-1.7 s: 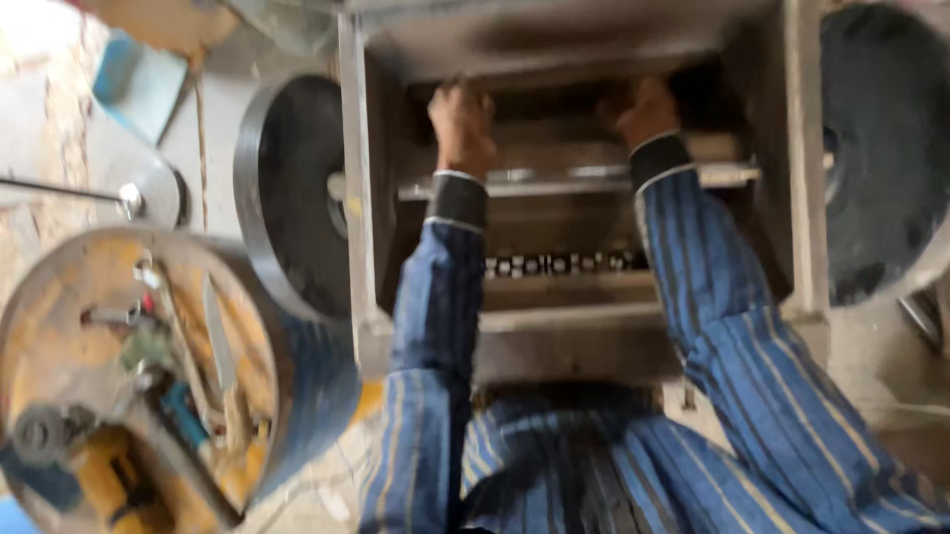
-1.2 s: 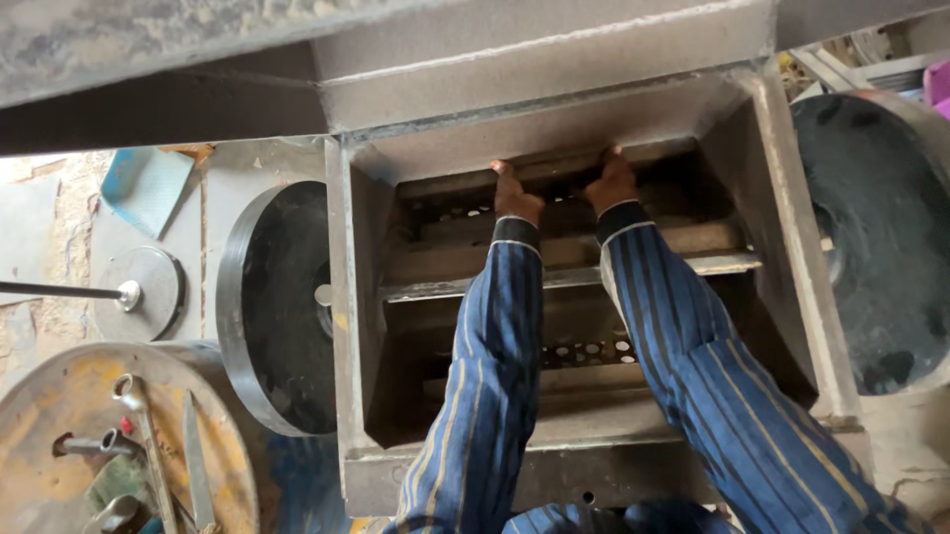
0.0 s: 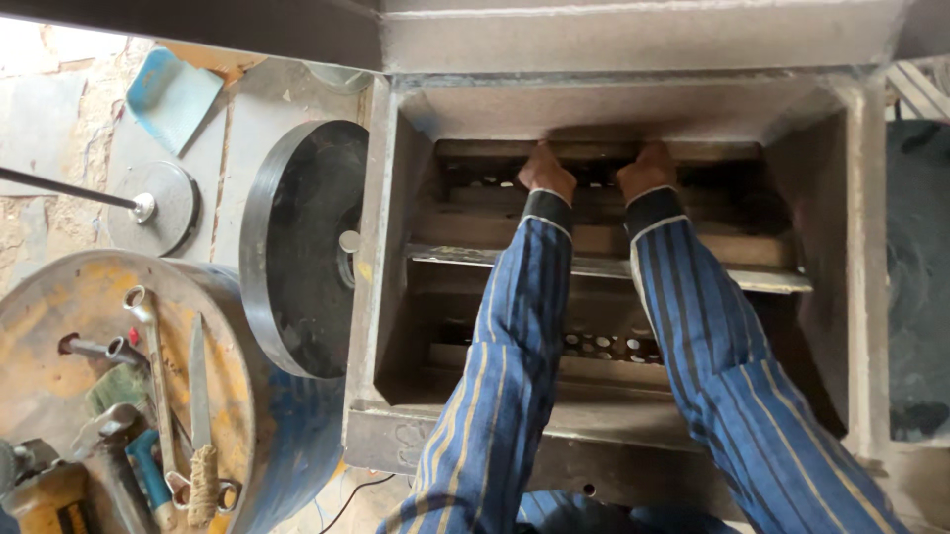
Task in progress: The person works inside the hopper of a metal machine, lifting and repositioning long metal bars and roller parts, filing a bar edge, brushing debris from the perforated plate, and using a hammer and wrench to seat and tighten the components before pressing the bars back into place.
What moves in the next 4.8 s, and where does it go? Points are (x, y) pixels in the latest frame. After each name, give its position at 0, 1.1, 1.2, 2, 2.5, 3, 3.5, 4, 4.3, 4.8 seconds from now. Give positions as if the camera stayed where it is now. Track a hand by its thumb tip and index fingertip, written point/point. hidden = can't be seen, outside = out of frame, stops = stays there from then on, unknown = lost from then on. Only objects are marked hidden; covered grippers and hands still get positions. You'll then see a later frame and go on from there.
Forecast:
left hand: (569, 173)/(544, 133) (527, 165)/(483, 133) (545, 154)/(503, 121) (560, 161)/(538, 123) (557, 163)/(539, 116) (577, 158)/(561, 118) (579, 182)/(553, 134) (565, 155)/(551, 151) (576, 152)/(561, 152) (536, 127)/(531, 139)
right hand: (623, 152)/(638, 134) (610, 154)/(642, 122) (600, 166)/(639, 119) (624, 135)/(653, 95) (603, 134)/(639, 99) (613, 163)/(629, 145) (617, 155)/(665, 123) (657, 135)/(641, 133) (647, 117)/(633, 124) (655, 116)/(647, 125)

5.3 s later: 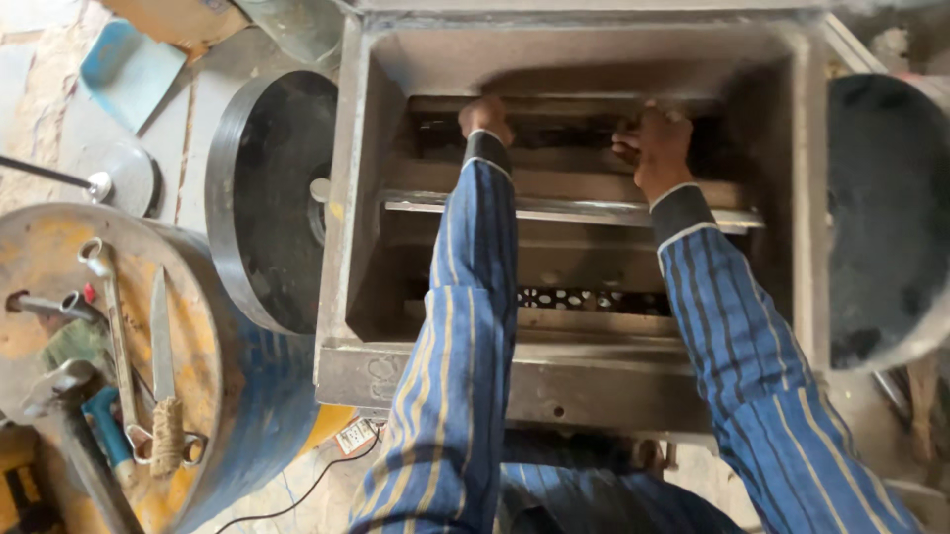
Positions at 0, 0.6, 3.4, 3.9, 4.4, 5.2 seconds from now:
steel rotor with shiny-edged blade: (572, 208) (579, 215) (574, 231) stops
left hand: (502, 90)/(499, 105) (597, 198)/(592, 183) (637, 280)/(648, 258) (574, 218)/(563, 192) (572, 221)/(549, 187) (576, 225)/(549, 164)
right hand: (651, 82)/(641, 96) (599, 189)/(609, 183) unknown

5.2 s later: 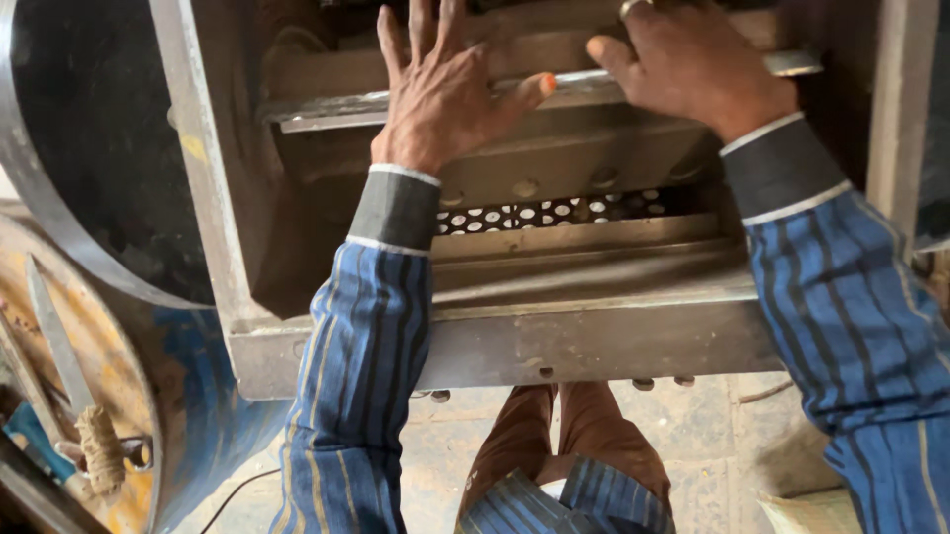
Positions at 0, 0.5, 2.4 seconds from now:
steel rotor with shiny-edged blade: (546, 86) (546, 88) (509, 92)
left hand: (553, 88)/outside (539, 96)/(503, 24) (496, 75)/(486, 45)
right hand: (584, 44)/(635, 35) (581, 65)/(608, 24) (614, 49)/(633, 48)

